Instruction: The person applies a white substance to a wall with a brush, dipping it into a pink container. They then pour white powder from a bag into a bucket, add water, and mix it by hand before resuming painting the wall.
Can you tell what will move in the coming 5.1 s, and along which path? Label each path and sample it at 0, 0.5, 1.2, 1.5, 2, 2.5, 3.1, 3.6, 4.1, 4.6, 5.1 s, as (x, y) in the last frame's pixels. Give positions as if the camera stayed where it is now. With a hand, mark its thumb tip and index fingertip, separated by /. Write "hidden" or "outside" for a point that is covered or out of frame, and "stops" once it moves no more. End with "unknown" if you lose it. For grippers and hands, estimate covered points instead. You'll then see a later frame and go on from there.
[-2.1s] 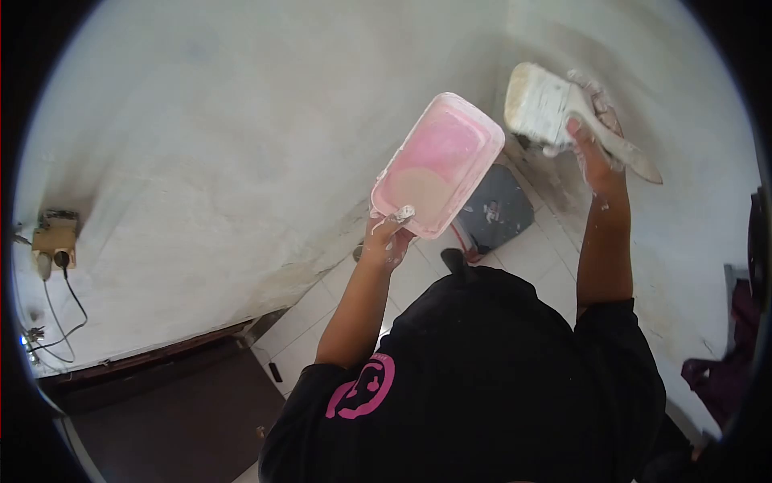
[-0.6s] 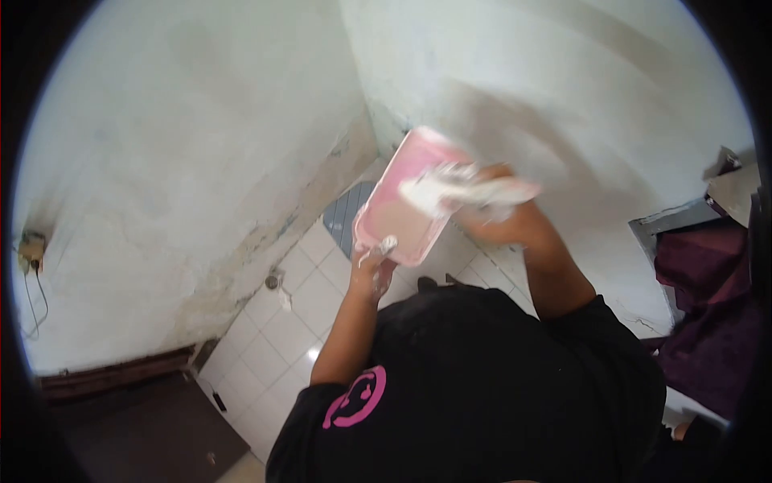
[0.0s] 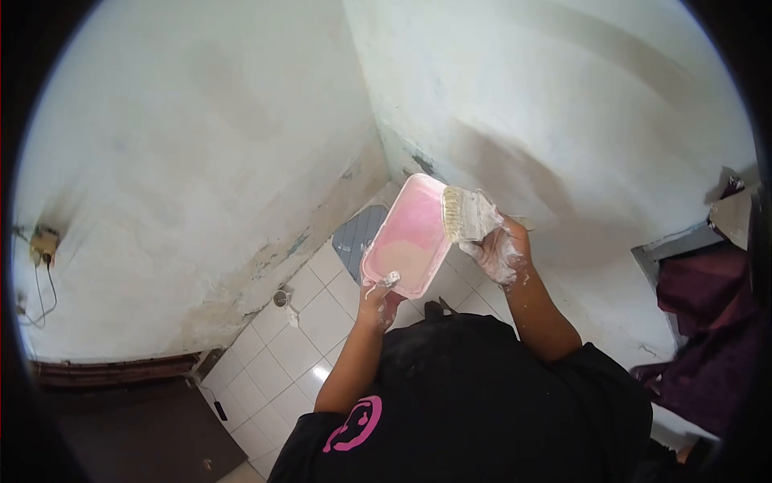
pink plastic container: (410, 235) (433, 227) (432, 245) (413, 249) (408, 245) (411, 244) (396, 245) (316, 269) (320, 269) (307, 271) (307, 267)
wide paint brush: (478, 217) (536, 200) (537, 160) (533, 174) (523, 178) (545, 156) (592, 62) (423, 213) (328, 256) (307, 271) (299, 270)
left hand: (397, 277)/(391, 248) (409, 261)/(408, 236) (405, 276)/(401, 247) (388, 280)/(385, 252) (383, 276)/(376, 248) (388, 274)/(381, 246) (376, 276)/(366, 249) (295, 309)/(295, 275) (305, 299)/(303, 280) (297, 304)/(291, 286) (297, 301)/(289, 283)
right hand: (498, 206)/(473, 194) (528, 197)/(545, 182) (540, 157)/(539, 142) (533, 180)/(532, 163) (524, 183)/(522, 169) (556, 163)/(555, 152) (591, 64)/(591, 47) (414, 204)/(425, 187) (319, 263)/(317, 249) (309, 281)/(304, 273) (303, 282)/(301, 273)

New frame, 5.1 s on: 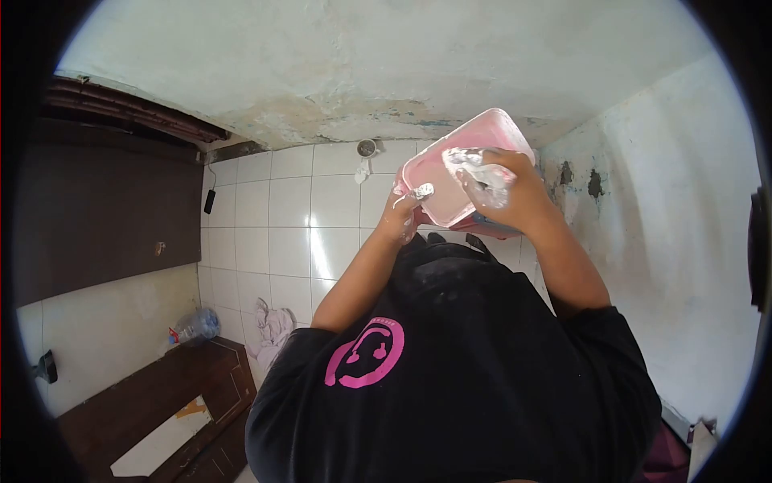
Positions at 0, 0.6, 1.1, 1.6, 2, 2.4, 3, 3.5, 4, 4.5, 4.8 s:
pink plastic container: (463, 167) (380, 165) (275, 201) (277, 166) (280, 138) (253, 139) (237, 154) (242, 153) (243, 150) stops
wide paint brush: (473, 170) (447, 149) (316, 178) (271, 139) (306, 97) (328, 113) (298, 99) (291, 92) (299, 103) (303, 114) (287, 85)
left hand: (426, 189)/(423, 160) (351, 199)/(353, 172) (250, 228)/(264, 206) (252, 185)/(261, 166) (255, 159)/(259, 145) (231, 156)/(244, 148) (215, 170)/(228, 161) (218, 168)/(230, 159) (221, 167)/(233, 156) stops
right hand: (468, 186)/(471, 174) (464, 137)/(451, 129) (330, 161)/(320, 163) (258, 206)/(266, 139) (294, 133)/(312, 97) (323, 122)/(331, 117) (297, 95)/(295, 98) (292, 83)/(292, 90) (297, 96)/(300, 102) (300, 106)/(301, 115) (286, 78)/(285, 85)

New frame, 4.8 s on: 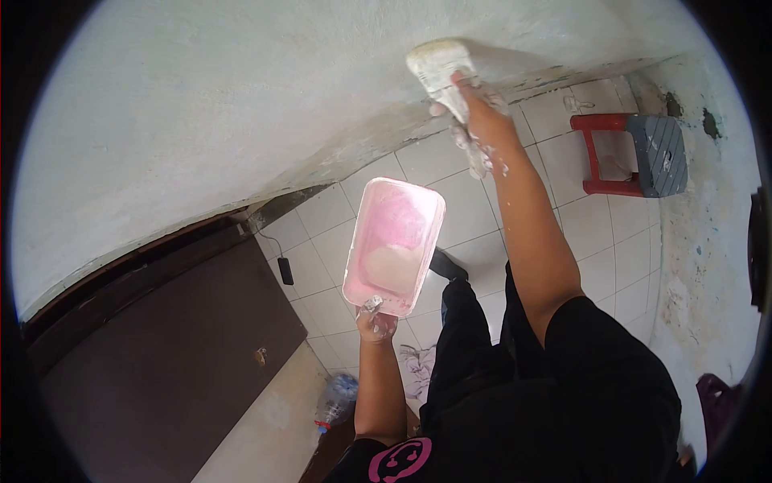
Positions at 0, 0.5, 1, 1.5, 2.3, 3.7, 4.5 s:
pink plastic container: (393, 246) (400, 243) (404, 237) (432, 247) (429, 396) (377, 339) (408, 315)
wide paint brush: (452, 92) (463, 94) (472, 110) (622, 237) (507, 471) (359, 423) outside
left hand: (378, 301)/(373, 262) (381, 300)/(378, 260) (383, 297)/(377, 251) (387, 329)/(387, 268) (369, 454)/(357, 355) (367, 395)/(381, 326) (363, 374)/(380, 308)
right hand: (448, 74)/(439, 92) (457, 78)/(457, 92) (469, 103)/(470, 117) (638, 223)/(617, 225) outside/(549, 449) (425, 464)/(408, 429) outside

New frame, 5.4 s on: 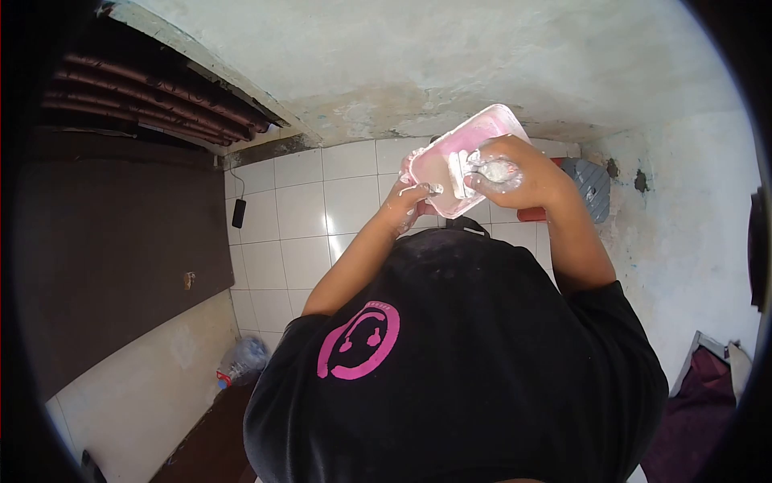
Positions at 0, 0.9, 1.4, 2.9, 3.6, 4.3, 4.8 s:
pink plastic container: (464, 159) (488, 178) (486, 179) (459, 168) (454, 122) (458, 119) (492, 116)
wide paint brush: (480, 173) (564, 234) (530, 208) (706, 126) hidden (650, 76) (657, 86)
left hand: (434, 187)/(427, 156) (447, 204)/(458, 173) (450, 199)/(468, 172) (402, 238)/(421, 183) (393, 144)/(410, 118) (387, 136)/(413, 111) (437, 151)/(454, 108)
right hand: (472, 186)/(480, 165) (578, 235)/(566, 220) (523, 220)/(529, 189) (714, 141)/(705, 127) unknown

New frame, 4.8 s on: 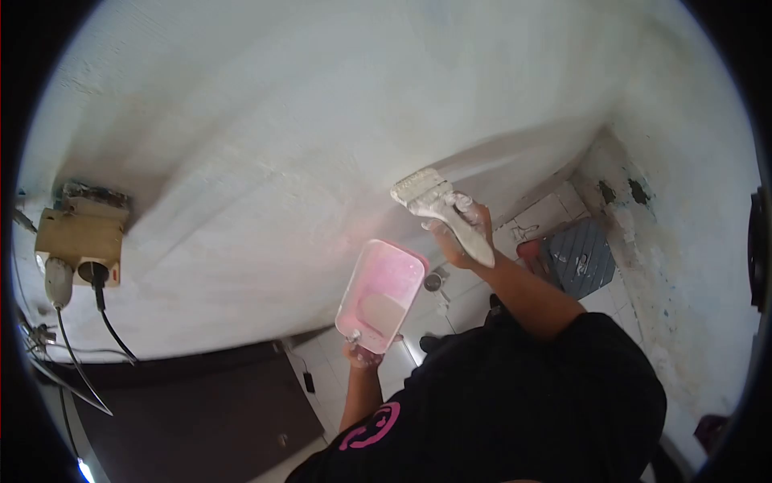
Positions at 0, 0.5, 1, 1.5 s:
pink plastic container: (381, 296) (384, 287) (383, 283) (382, 280)
wide paint brush: (440, 210) (451, 194) (461, 111) (442, 139)
left hand: (352, 336)/(365, 300) (364, 330)/(369, 297) (367, 326)/(369, 295) (367, 325)/(372, 299)
right hand: (429, 226)/(431, 206) (450, 205)/(446, 200) (458, 123)/(454, 117) (431, 140)/(427, 138)

